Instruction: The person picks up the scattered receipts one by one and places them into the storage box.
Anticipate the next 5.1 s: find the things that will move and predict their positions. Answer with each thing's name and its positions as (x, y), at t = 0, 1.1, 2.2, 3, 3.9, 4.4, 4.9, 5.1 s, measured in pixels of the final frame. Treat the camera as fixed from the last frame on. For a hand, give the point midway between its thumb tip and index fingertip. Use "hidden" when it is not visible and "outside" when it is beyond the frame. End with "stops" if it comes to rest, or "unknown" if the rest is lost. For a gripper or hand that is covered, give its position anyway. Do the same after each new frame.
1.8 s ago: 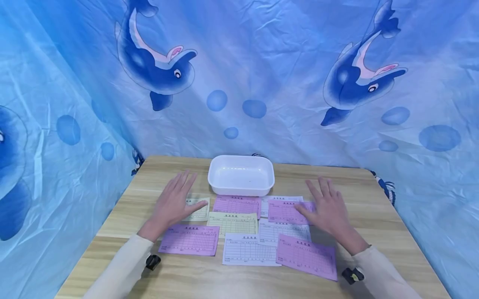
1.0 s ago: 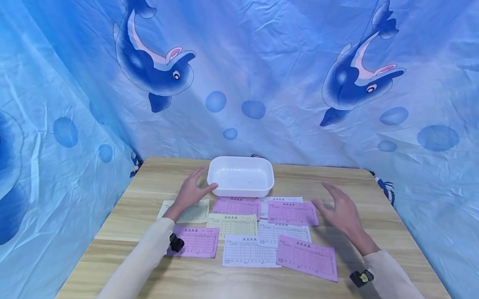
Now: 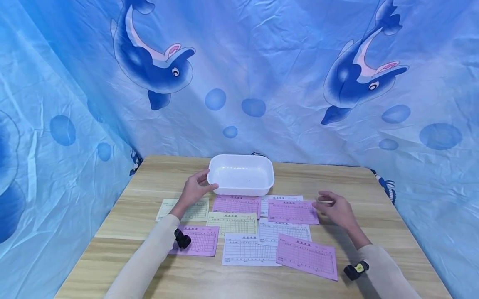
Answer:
pink receipt: (293, 212) (293, 212) (298, 206) (296, 183) (267, 165) (250, 162) (241, 164) (239, 168)
right hand: (314, 199) (309, 209) (314, 201) (313, 181) (283, 163) (265, 159) (256, 161) (252, 163)

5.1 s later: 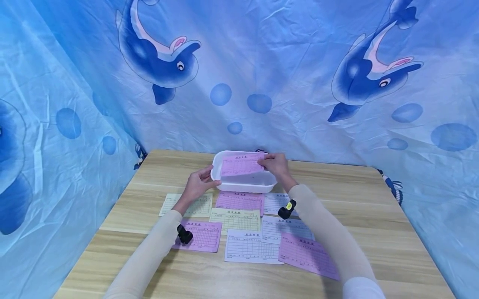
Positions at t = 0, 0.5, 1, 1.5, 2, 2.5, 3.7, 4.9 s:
pink receipt: (243, 164) (237, 169) (237, 171) stops
white receipt: (278, 203) (278, 203) (278, 203) (278, 203) (278, 203) (278, 203) (278, 203) (288, 198)
right hand: (256, 160) (249, 166) (250, 166) (254, 157) (275, 156) (298, 175) (300, 195) (304, 194)

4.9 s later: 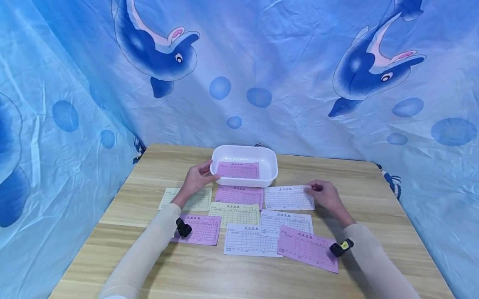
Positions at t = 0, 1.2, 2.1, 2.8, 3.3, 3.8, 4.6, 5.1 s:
white receipt: (290, 198) (293, 187) (270, 163) (252, 156) (242, 161) (239, 165) (238, 171) (238, 171)
right hand: (303, 190) (310, 178) (288, 157) (267, 149) (256, 152) (251, 157) (253, 157) (270, 157)

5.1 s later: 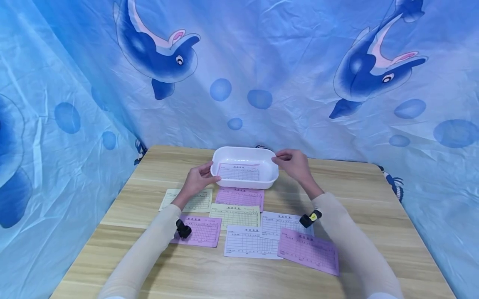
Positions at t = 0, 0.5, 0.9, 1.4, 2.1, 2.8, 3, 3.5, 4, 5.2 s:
pink receipt: (308, 251) (308, 251) (308, 251) (308, 251) (308, 251) (308, 250) (308, 250) (308, 246) (307, 233) (288, 187)
right hand: (270, 158) (293, 170) (306, 189) (322, 212) (327, 237) (328, 245) (328, 246) (328, 245) (328, 229) (310, 183)

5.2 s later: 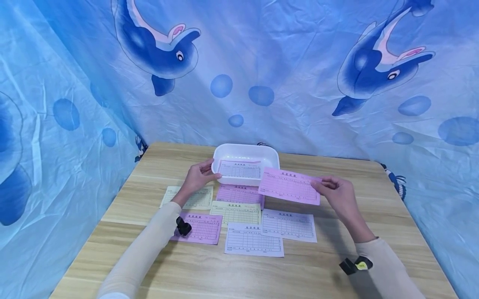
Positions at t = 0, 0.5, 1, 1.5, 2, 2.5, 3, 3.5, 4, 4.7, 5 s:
pink receipt: (290, 186) (278, 167) (265, 156) (254, 153) (245, 155) (241, 160) (238, 166) stops
right hand: (312, 182) (299, 162) (283, 152) (271, 147) (261, 149) (255, 154) (251, 158) (253, 158) (256, 147) (282, 156) (293, 171)

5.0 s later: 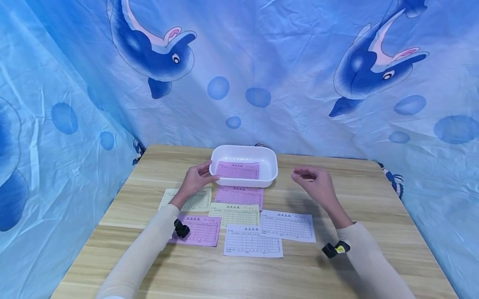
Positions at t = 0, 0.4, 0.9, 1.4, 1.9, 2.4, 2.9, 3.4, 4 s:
white receipt: (287, 226) (287, 226) (287, 226) (287, 226) (288, 227) (287, 224) (289, 222) (290, 218) (286, 205)
right hand: (291, 173) (299, 193) (305, 210) (305, 219) (306, 222) (307, 224) (308, 221) (309, 215) (307, 202)

